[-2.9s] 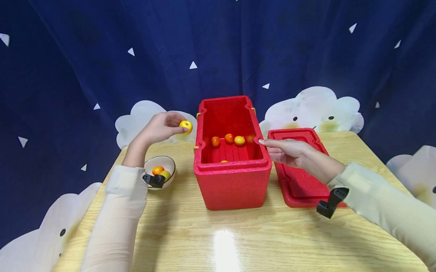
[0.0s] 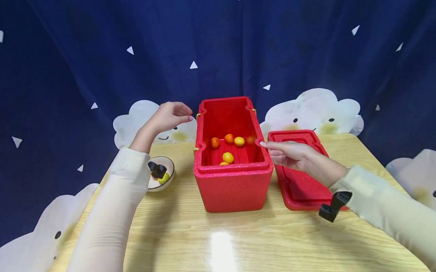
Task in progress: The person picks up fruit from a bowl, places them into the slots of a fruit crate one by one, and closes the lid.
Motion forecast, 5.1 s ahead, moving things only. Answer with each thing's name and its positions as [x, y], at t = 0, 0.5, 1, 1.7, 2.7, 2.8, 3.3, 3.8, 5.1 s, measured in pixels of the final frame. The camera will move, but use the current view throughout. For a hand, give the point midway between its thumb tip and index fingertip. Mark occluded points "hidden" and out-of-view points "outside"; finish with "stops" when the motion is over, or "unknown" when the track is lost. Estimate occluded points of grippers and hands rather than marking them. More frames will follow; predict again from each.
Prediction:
yellow fruit: [163, 178] [163, 178] [163, 178] [162, 179] [161, 177] [161, 177] [165, 172] [170, 164] [180, 137]
left hand: [193, 116] [172, 148] [168, 173] [167, 179] [167, 178] [166, 179] [169, 173] [175, 162] [183, 136]

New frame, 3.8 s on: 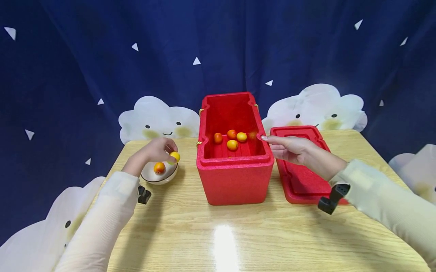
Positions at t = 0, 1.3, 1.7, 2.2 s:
yellow fruit: [174, 158] [183, 132] [188, 124] [201, 109]
left hand: [178, 157] [187, 131] [192, 122] [204, 108]

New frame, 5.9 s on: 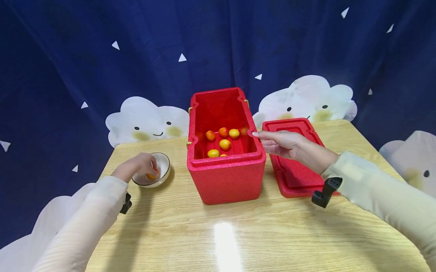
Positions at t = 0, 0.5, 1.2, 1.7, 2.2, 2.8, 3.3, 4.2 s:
red-orange fruit: [152, 175] [150, 170] [154, 164] [161, 152] [169, 142] [178, 126] [189, 116] [222, 93]
left hand: [157, 173] [156, 169] [159, 164] [166, 150] [172, 139] [181, 124] [192, 113] [226, 92]

